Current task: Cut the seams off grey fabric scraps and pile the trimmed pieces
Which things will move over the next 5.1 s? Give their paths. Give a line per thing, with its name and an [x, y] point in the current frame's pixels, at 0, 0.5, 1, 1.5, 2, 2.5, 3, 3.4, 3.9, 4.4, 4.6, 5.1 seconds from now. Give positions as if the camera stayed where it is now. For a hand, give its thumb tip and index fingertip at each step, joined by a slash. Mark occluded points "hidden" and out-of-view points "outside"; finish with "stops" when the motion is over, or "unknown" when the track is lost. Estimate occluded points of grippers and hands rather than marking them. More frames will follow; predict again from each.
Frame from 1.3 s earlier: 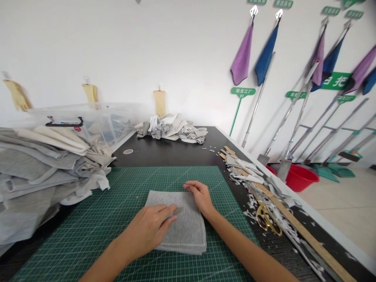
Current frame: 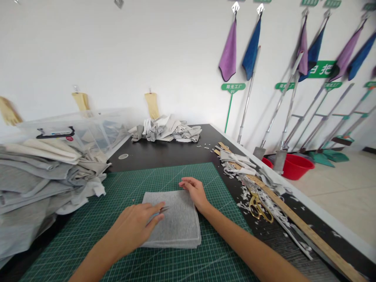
blue-handled thread snips: [157, 213] [151, 210] [154, 209] [172, 224] [146, 215] [174, 218] [154, 219] [156, 208] [168, 213] [172, 220] [167, 216] [162, 215]
left hand: [160, 215]/[165, 205] [159, 211]/[163, 206] [160, 209]/[162, 204] [176, 227]/[179, 223] [154, 214]/[156, 209] [177, 223]/[181, 215] [157, 222]/[161, 213] [160, 209]/[163, 205] [173, 216]/[175, 208] [175, 223]/[179, 212] [172, 218]/[176, 213] [166, 218]/[171, 211]

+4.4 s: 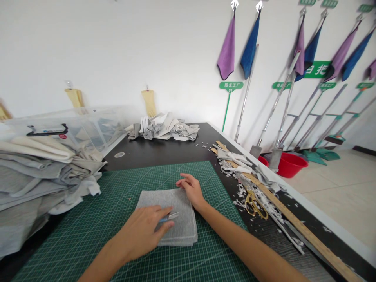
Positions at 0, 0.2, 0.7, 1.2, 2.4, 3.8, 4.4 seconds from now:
blue-handled thread snips: [167, 219] [163, 215] [158, 214] [164, 216] [162, 212] [159, 213] [168, 221]
left hand: [171, 221]/[175, 210] [168, 217]/[172, 211] [162, 216]/[167, 209] [167, 220]/[172, 213] [165, 214]/[167, 209] [161, 216]/[164, 211] [171, 226]/[175, 217]

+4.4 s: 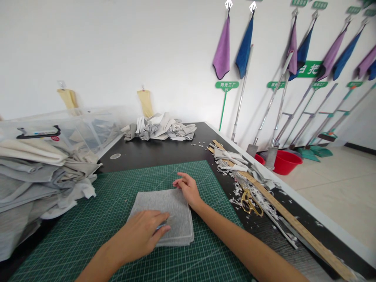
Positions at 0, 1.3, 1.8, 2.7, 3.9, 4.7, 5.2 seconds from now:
left hand: [167, 226]/[171, 218] [162, 221]/[166, 214] [162, 223]/[166, 216] [164, 228]/[170, 220] [171, 233]/[175, 223] [159, 226]/[163, 219] [159, 224]/[163, 216]

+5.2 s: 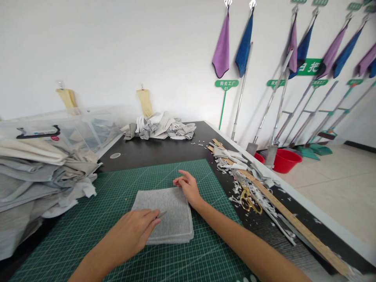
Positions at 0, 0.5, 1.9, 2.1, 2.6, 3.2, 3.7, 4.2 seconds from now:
blue-handled thread snips: [158, 216] [157, 217] [134, 209] [117, 205] [112, 201] [119, 200] [122, 202] [123, 204]
stack of trimmed grey fabric squares: [163, 215] [163, 215] [163, 215] [158, 216] [154, 224] [105, 152] outside outside
left hand: [159, 222]/[163, 214] [159, 223]/[164, 213] [138, 209]/[142, 201] [122, 204]/[127, 195] [115, 197]/[123, 194] [118, 200]/[125, 202] [122, 204]/[127, 200] [124, 204]/[129, 201]
right hand: [179, 180]/[178, 171] [179, 180]/[178, 171] [170, 187]/[168, 177] [162, 209]/[162, 188] [157, 212]/[158, 209] [84, 138]/[91, 138] [63, 140]/[72, 133] [144, 168]/[144, 165]

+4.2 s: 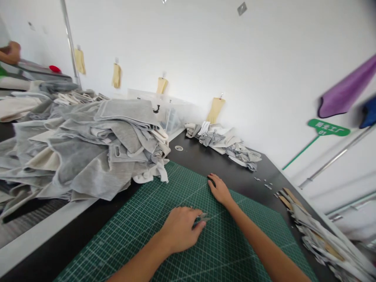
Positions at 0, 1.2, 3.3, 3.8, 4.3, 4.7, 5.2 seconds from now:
blue-handled thread snips: [200, 219] [201, 218] hidden hidden hidden [202, 222] [194, 225]
grey fabric scrap with seams: hidden hidden [246, 157] [250, 157] [261, 150] [269, 141] [255, 212]
right hand: [210, 181]/[208, 176] [214, 177]/[213, 171] [252, 153]/[254, 153] [260, 153]/[261, 154] [281, 138]/[280, 138] [290, 129]/[294, 126] [304, 177]/[295, 171]

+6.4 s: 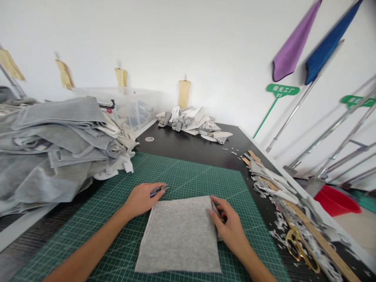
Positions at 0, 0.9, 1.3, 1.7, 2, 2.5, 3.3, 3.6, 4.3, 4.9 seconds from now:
blue-handled thread snips: [159, 190] [154, 191] [150, 190] [174, 228] [167, 225] [169, 223] [169, 227] [170, 226] [169, 226] [172, 230]
grey fabric scrap with seams: [179, 233] [180, 232] [180, 235] [182, 240] stops
left hand: [164, 190]/[166, 185] [160, 192]/[163, 186] [157, 191]/[160, 184] [179, 233]/[183, 223] [175, 233]/[180, 222] [176, 231]/[180, 218] [176, 233]/[181, 225] [176, 233]/[181, 221] [175, 231]/[180, 222] [180, 235]/[182, 230]

